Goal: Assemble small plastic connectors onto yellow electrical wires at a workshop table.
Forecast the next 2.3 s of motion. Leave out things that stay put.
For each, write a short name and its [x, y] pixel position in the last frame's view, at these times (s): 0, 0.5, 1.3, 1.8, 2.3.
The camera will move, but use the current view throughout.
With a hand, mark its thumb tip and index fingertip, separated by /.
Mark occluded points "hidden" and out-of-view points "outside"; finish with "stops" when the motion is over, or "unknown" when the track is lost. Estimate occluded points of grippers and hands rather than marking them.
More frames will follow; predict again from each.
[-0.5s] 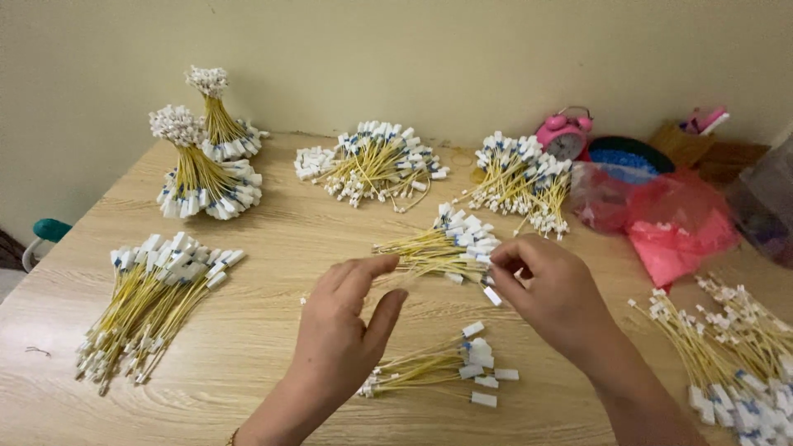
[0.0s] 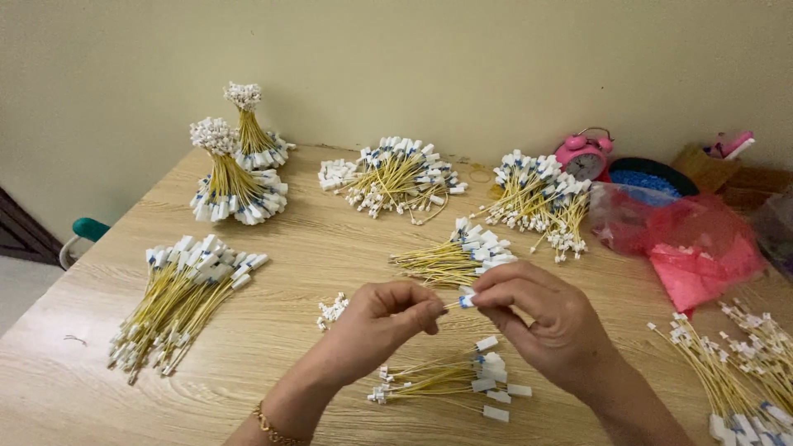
yellow wire with white and blue connector: [446, 306] [419, 296] [413, 291] [442, 297] [451, 305]
left hand: [437, 306]/[441, 318] [410, 298]/[414, 302] [392, 292]/[400, 295] [390, 292]/[395, 299] [316, 327]/[311, 315]
right hand: [484, 313]/[482, 302] [423, 303]/[427, 292] [422, 294]/[425, 301] [413, 299]/[415, 300] [414, 306]/[418, 312]

